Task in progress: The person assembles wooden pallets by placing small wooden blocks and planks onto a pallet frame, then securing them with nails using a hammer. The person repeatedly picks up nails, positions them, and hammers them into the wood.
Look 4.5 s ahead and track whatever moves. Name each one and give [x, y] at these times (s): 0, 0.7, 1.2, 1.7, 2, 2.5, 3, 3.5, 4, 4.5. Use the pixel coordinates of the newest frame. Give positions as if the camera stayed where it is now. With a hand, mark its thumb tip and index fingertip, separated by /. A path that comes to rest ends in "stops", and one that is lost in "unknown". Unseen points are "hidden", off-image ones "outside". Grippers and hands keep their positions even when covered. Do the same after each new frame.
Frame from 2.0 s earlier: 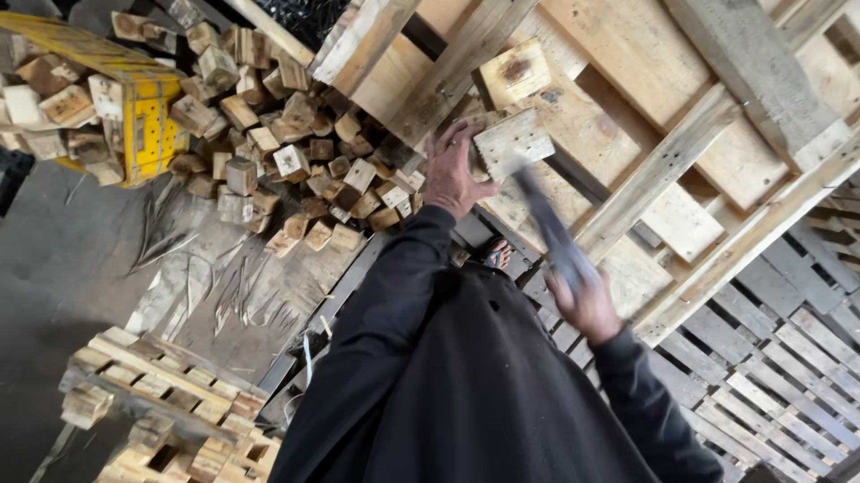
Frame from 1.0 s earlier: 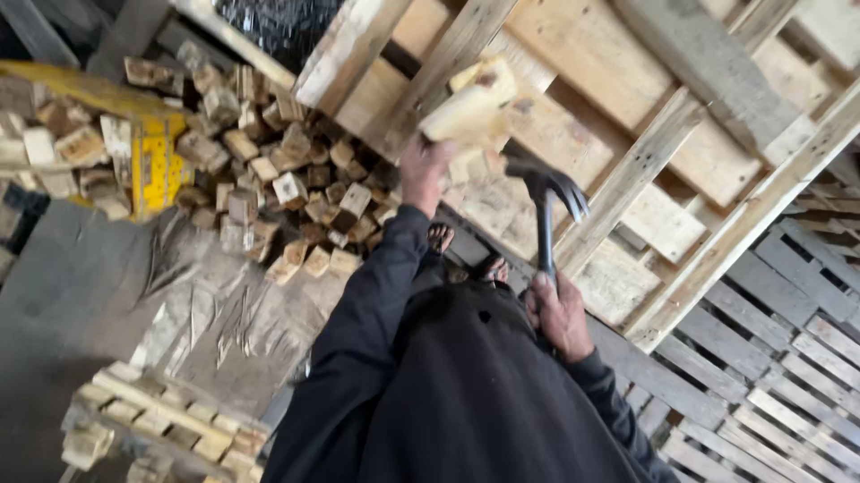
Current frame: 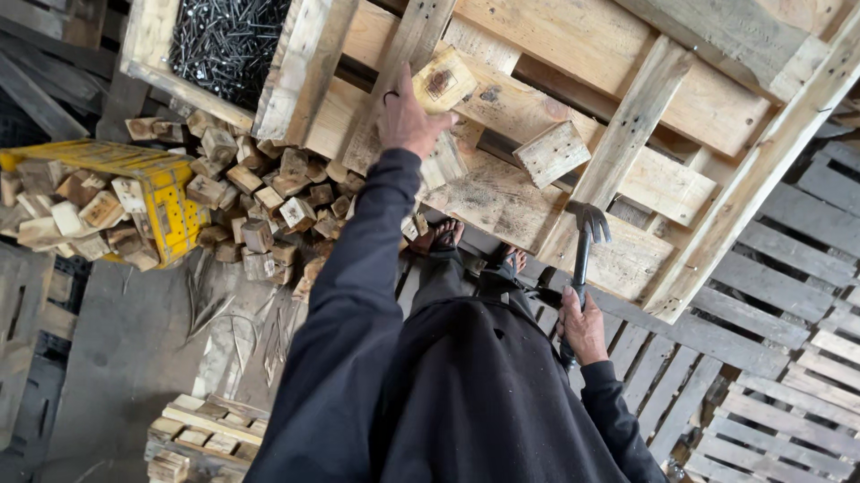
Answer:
claw hammer with black grip: [580, 268] [572, 279] [529, 255] [529, 237] [492, 226] [542, 180] [611, 183] [611, 183] [611, 183] [604, 157]
yellowish wooden block with dark knot: [442, 81] [427, 137] [453, 163] [448, 172] [441, 165] [392, 175] [432, 238] [482, 317] [491, 302] [443, 240]
left hand: [452, 114]/[396, 58] [436, 181]/[392, 129] [439, 199]/[430, 135] [431, 212]/[423, 149] [439, 206]/[407, 141] [362, 188]/[380, 169] [408, 241]/[428, 228] [467, 313]/[479, 293] [453, 300]/[485, 279] [420, 240]/[423, 208]
right hand: [566, 288]/[564, 302] [557, 293]/[556, 307] [515, 286]/[514, 295] [501, 261]/[500, 264] [490, 250]/[495, 266] [548, 229]/[571, 209] [553, 228]/[563, 197] [512, 315]/[516, 296] [532, 295]/[524, 300] [587, 218]/[622, 186]

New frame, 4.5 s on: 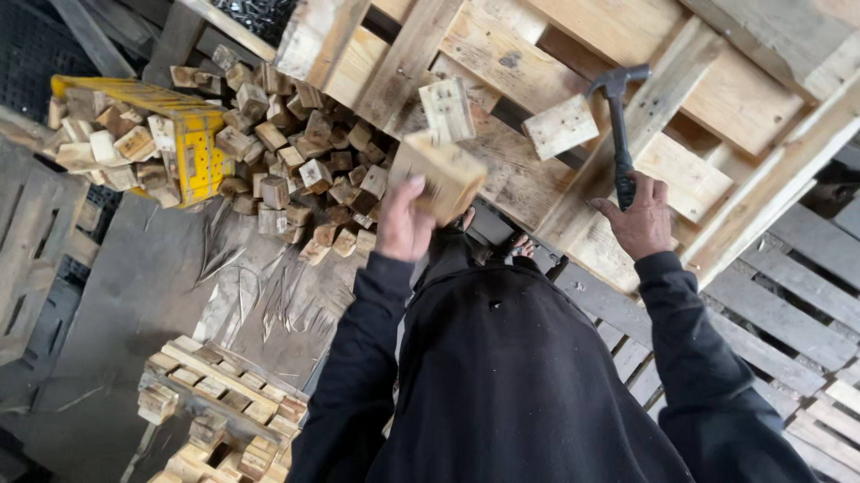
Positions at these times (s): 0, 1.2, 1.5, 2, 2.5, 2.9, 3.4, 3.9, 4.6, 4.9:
claw hammer with black grip: [619, 138] [499, 168] [632, 275] [600, 225] [513, 151] [559, 186] [515, 158] [490, 147] [498, 166] [570, 194]
yellowish wooden block with dark knot: [437, 178] [457, 122] [467, 121] [467, 115] [457, 107] [470, 83] [487, 94] [481, 92] [478, 92] [464, 99]
left hand: [416, 181]/[426, 156] [467, 159]/[436, 114] [474, 161]/[445, 115] [474, 154]/[443, 107] [475, 137]/[432, 96] [485, 123]/[435, 64] [493, 138]/[454, 78] [489, 124]/[450, 77] [485, 134]/[438, 85] [478, 138]/[439, 84]
right hand: [594, 201]/[634, 172] [509, 208]/[516, 212] [565, 283]/[550, 240] [523, 218]/[538, 194] [516, 200]/[519, 215] [546, 232]/[544, 231] [531, 194]/[541, 208] [502, 187]/[519, 199] [497, 203]/[509, 215] [567, 231]/[566, 238]

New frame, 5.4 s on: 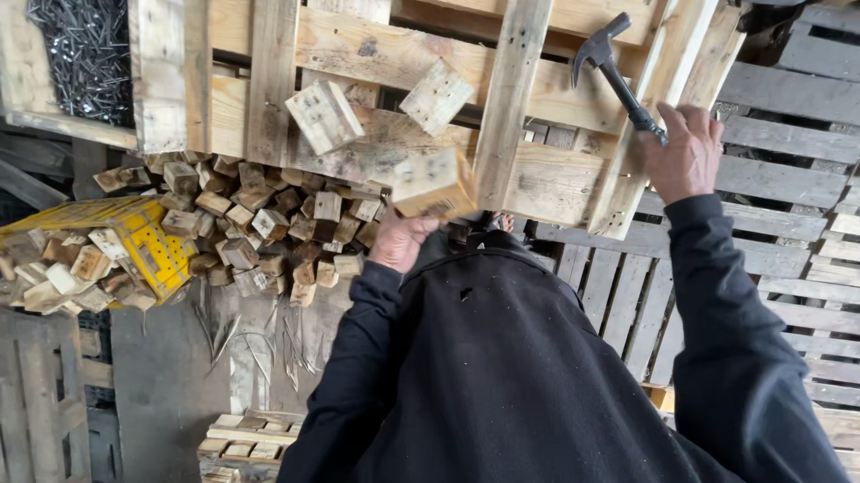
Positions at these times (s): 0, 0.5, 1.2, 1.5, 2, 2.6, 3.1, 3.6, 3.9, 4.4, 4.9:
claw hammer with black grip: [626, 97] [635, 125] stops
pale wooden block with reddish side: [437, 97] [437, 97] [437, 97] [437, 97] [437, 97] [437, 97] [496, 161] [556, 216] [552, 218] [554, 229] [561, 225]
yellowish wooden block with dark knot: [434, 185] [500, 210] [526, 211] [505, 204] [439, 187] stops
left hand: [432, 223]/[429, 187] [470, 230]/[468, 189] [474, 208]/[503, 193] [465, 231]/[483, 194] [406, 193]/[398, 172] [371, 176]/[360, 160] [487, 203]/[456, 135] [526, 243]/[526, 183] [537, 208]/[534, 185] [512, 252]/[523, 215] [536, 245]/[523, 211]
right hand: [637, 139]/[657, 113] [516, 213]/[516, 182] [564, 220]/[533, 206] [510, 243]/[543, 182] [455, 221]/[455, 168] [446, 165]/[486, 100] [541, 164]/[509, 156] [519, 247]/[579, 215] [585, 237]/[585, 226] [568, 243]/[578, 233] [590, 237]/[586, 229]

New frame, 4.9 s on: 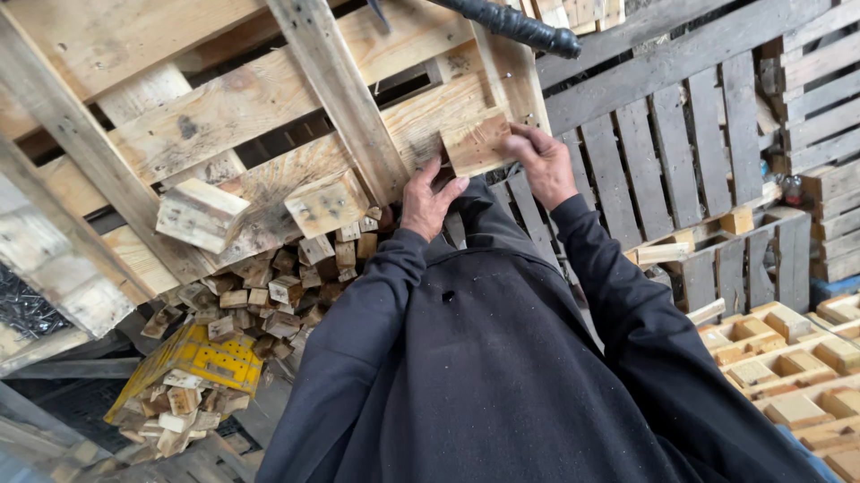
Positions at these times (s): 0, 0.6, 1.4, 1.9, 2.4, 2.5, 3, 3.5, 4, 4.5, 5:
pale wooden block with reddish side: [477, 142] [476, 124] [476, 124] [476, 124] [476, 124] [476, 124] [479, 115] [479, 123] stops
yellowish wooden block with dark knot: [327, 203] [327, 203] [313, 185] [344, 174] [342, 181] [342, 181] [341, 174] [339, 183] [342, 190] [334, 195] [325, 181]
grey-streaked wooden block: [202, 216] [202, 216] [227, 221] [225, 229] [194, 248] [194, 248] [194, 248] [194, 248] [194, 248] [194, 248] [216, 236]
left hand: [468, 177]/[438, 150] [234, 221]/[162, 242] [222, 233]/[201, 203] [215, 242]/[197, 209] [301, 238]/[216, 196] [342, 209]/[287, 173] [331, 191]/[312, 173] [331, 198]/[310, 176] [336, 213]/[315, 190] [334, 211]/[313, 188] [185, 203]/[159, 193]
right hand: [515, 134]/[511, 126] [340, 226]/[333, 216] [314, 223]/[286, 194] [373, 189]/[308, 162] [405, 238]/[377, 203] [446, 212]/[432, 165] [489, 156]/[479, 88] [393, 218]/[425, 141] [393, 213]/[465, 166] [389, 193]/[470, 154] [303, 288]/[284, 220]

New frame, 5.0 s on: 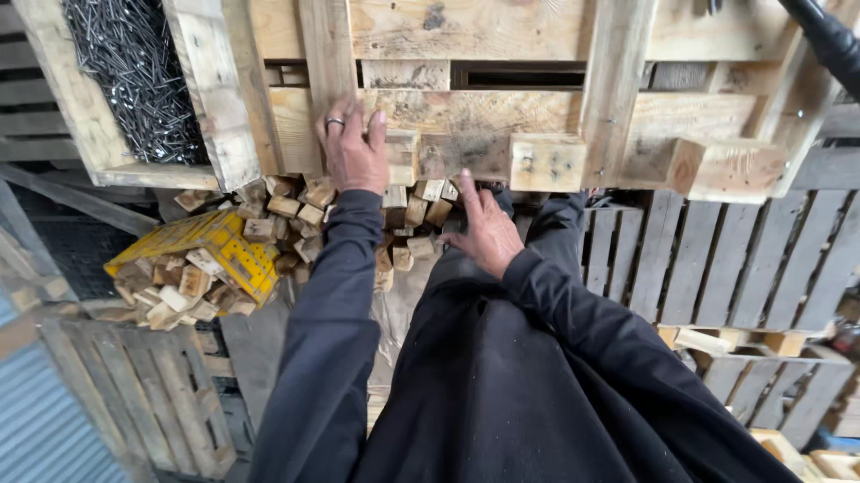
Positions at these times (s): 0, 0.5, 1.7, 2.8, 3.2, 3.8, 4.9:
grey-streaked wooden block: [390, 156] [373, 124] hidden [375, 151] stops
weathered grey wooden plank: hidden hidden hidden outside outside outside [570, 121]
left hand: [377, 108]/[355, 87] [386, 97]/[367, 80] [375, 107]/[349, 87] outside outside outside [463, 139]/[470, 130]
right hand: [442, 244]/[463, 170] [480, 124]/[433, 141] [461, 127]/[419, 119] outside outside [753, 84]/outside outside

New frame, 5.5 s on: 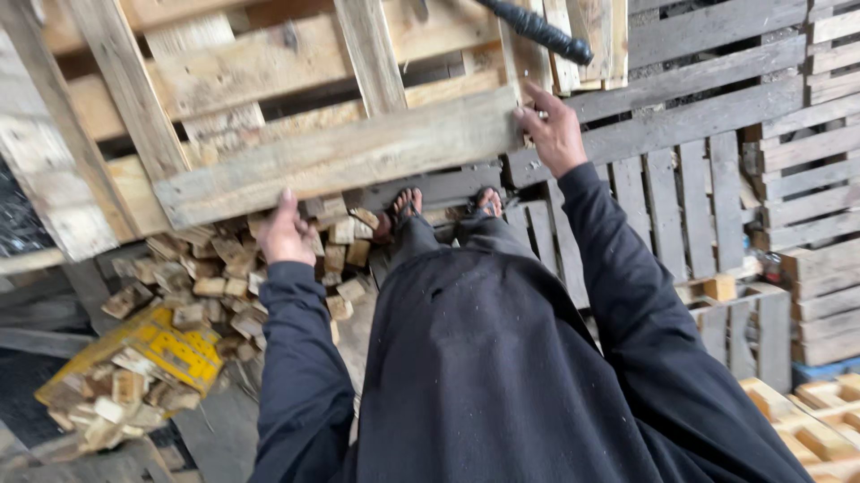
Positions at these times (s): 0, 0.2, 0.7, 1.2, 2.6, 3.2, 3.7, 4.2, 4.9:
weathered grey wooden plank: [343, 158] [344, 156] [354, 173] [350, 177] [397, 126] stops
left hand: [286, 192]/[282, 203] [353, 185]/[283, 173] [481, 183]/[469, 98] [478, 185]/[476, 102] [351, 180]/[344, 166] outside [8, 186]/outside outside outside
right hand: [523, 110]/[537, 78] [535, 147]/[540, 93] [489, 175]/[495, 117] [491, 175]/[496, 117] [401, 214]/[390, 205] [4, 183]/outside [17, 185]/outside outside outside

